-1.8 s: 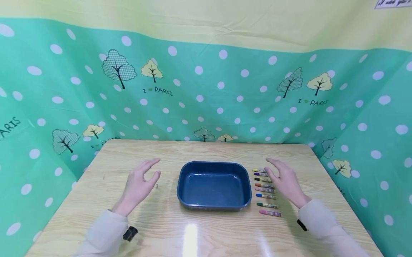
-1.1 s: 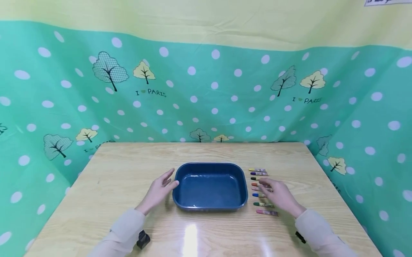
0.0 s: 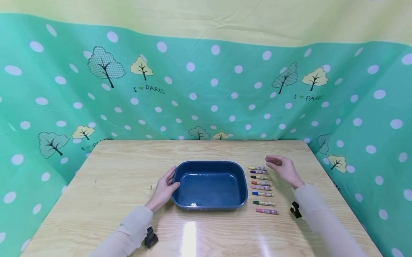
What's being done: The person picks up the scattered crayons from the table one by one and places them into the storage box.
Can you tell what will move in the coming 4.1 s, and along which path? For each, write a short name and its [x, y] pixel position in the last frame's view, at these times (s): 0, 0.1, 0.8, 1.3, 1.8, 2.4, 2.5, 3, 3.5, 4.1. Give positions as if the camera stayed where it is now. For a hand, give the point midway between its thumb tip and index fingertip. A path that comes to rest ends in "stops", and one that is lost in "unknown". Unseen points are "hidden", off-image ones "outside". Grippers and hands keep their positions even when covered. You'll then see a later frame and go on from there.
yellow crayon: [257, 168] [257, 168] [256, 169] [256, 162] [245, 155] [222, 160] [218, 161] [210, 167] [211, 169] [212, 172]
right hand: [265, 161] [264, 160] [257, 168] [257, 163] [247, 156] [224, 161] [222, 162] [212, 167] [212, 169] [212, 172]

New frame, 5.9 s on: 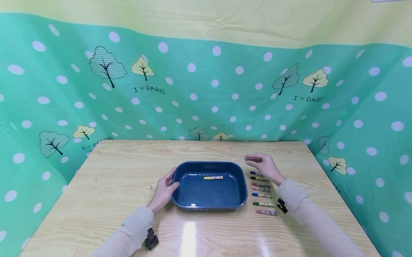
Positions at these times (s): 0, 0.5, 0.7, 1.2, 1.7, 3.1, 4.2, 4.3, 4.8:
purple crayon: [257, 173] [257, 173] [257, 173] [257, 173] [256, 169] [214, 165] [212, 175] stops
right hand: [244, 160] [257, 169] [260, 171] [260, 174] [259, 171] [216, 166] [213, 164] [214, 163] [237, 163]

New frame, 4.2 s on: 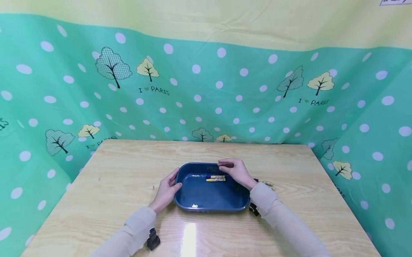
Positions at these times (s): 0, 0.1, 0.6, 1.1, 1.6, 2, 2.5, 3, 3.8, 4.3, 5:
black crayon: [265, 183] [265, 183] [265, 183] [265, 183] [261, 182] [261, 181] [261, 176] [253, 162] [216, 166] [214, 181] [215, 186]
right hand: [216, 165] [217, 165] [240, 165] [263, 170] [264, 180] [263, 182] [263, 177] [255, 162] [217, 167] [213, 181] [213, 178]

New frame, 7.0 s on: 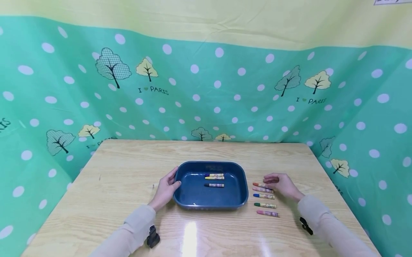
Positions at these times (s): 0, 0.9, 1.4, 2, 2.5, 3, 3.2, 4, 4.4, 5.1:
orange crayon: [261, 186] [259, 177] [239, 165] [215, 172] [214, 178] [214, 182] stops
right hand: [263, 183] [260, 178] [240, 165] [214, 173] [212, 175] [212, 174] [214, 171] [256, 176] [263, 184] [262, 191]

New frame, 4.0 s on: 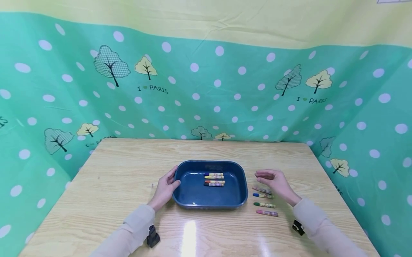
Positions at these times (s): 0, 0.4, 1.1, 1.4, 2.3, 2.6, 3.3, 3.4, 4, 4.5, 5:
peach crayon: [262, 190] [262, 190] [260, 188] [261, 187] [241, 165] [227, 166] [213, 172] [213, 173] [213, 179] stops
right hand: [256, 176] [263, 184] [262, 191] [262, 187] [242, 166] [228, 168] [213, 173] [213, 174] [212, 177] [216, 171] [243, 169]

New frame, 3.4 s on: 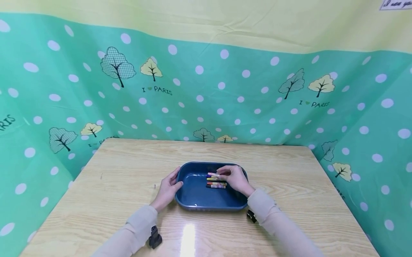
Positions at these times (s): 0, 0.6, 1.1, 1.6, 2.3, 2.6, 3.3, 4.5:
blue crayon: [265, 198] [265, 198] [265, 198] [265, 198] [265, 198] [264, 198] [265, 191] [220, 178]
right hand: [215, 175] [215, 179] [219, 172] [246, 171] [264, 193] [263, 200] [264, 193] [219, 180]

